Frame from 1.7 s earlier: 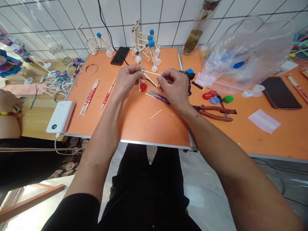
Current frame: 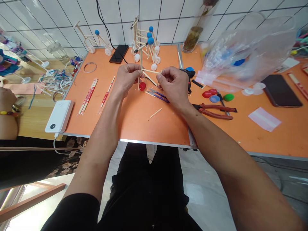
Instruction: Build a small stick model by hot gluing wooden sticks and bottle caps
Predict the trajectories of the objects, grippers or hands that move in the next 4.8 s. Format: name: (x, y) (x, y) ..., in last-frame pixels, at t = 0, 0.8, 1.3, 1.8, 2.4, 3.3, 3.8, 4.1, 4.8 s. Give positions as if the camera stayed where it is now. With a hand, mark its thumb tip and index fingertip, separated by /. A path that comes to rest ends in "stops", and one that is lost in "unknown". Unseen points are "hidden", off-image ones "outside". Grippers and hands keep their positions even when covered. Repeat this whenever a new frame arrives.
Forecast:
wooden stick fork with red bottle cap wheel: (141, 71) (142, 71) (142, 71) (142, 71) (142, 71) (141, 71) (136, 84) (140, 87) (140, 87)
triangular wooden stick frame: (153, 76) (154, 76) (154, 76) (153, 77) (153, 77) (153, 76) (155, 71) (158, 66) (160, 60)
left hand: (143, 73)/(142, 73) (143, 73)/(143, 73) (145, 73)/(144, 73) (144, 74)/(144, 73) (143, 75)/(143, 73) (142, 73)/(142, 72) (134, 79)/(133, 79) unknown
right hand: (153, 74)/(157, 78) (155, 73)/(160, 79) (154, 73)/(159, 79) (154, 74)/(159, 79) (154, 74)/(159, 78) (154, 74)/(160, 79) (159, 65)/(164, 74) (157, 64)/(165, 73) (156, 67)/(162, 73)

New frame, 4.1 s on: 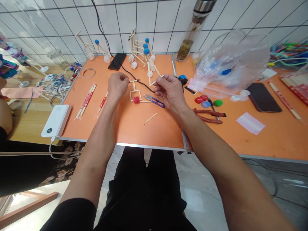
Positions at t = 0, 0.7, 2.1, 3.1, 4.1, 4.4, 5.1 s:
triangular wooden stick frame: (153, 74) (154, 70) (143, 70) (143, 66) (149, 69) stops
large red-handled scissors: (202, 114) (202, 114) (194, 113) (167, 70) (167, 76) stops
right hand: (153, 73)/(160, 81) (151, 75)/(157, 80) (197, 115)/(196, 112) (163, 76)/(161, 85) (163, 84)/(160, 85) stops

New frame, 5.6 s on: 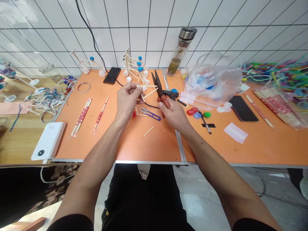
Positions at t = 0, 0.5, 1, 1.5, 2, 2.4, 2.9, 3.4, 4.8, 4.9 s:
triangular wooden stick frame: (146, 90) (146, 91) (144, 92) (144, 92) (144, 93) (140, 87) (137, 86) (142, 89) (152, 95) (151, 96)
large red-handled scissors: (161, 96) (161, 96) (161, 96) (160, 97) (164, 95) (170, 100) (179, 122) (191, 124) stops
left hand: (144, 85)/(141, 89) (151, 91)/(146, 90) (157, 94)/(148, 98) (157, 94)/(148, 99) (157, 95)/(148, 100) (151, 89)/(144, 94) (148, 87)/(143, 93) (154, 88)/(147, 95) (148, 86)/(145, 91) (147, 84)/(144, 91)

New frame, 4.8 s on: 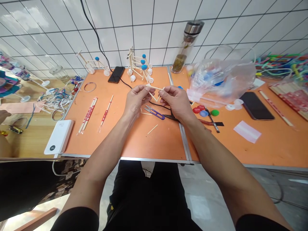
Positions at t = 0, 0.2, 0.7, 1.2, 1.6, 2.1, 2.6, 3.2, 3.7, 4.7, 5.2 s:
wooden stick fork with red bottle cap wheel: (141, 110) (141, 110) (141, 110) (135, 104) (135, 98) (140, 93) (144, 94) (146, 93) (148, 94) stops
left hand: (152, 84)/(149, 89) (150, 82)/(148, 89) (131, 94)/(128, 98) (132, 107)/(132, 105) (135, 101)/(134, 96) (140, 93)/(141, 90) (145, 91)/(146, 89) (146, 92)/(146, 89) stops

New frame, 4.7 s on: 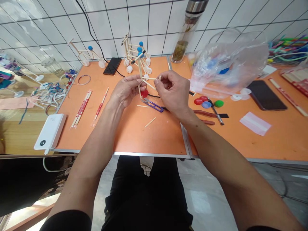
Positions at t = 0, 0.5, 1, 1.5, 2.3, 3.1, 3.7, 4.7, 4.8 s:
right hand: (152, 78)/(157, 84) (152, 78)/(156, 84) (152, 80)/(155, 85) (152, 82)/(154, 86) (152, 84)/(154, 89) (151, 84)/(154, 89) (149, 83)/(153, 89) stops

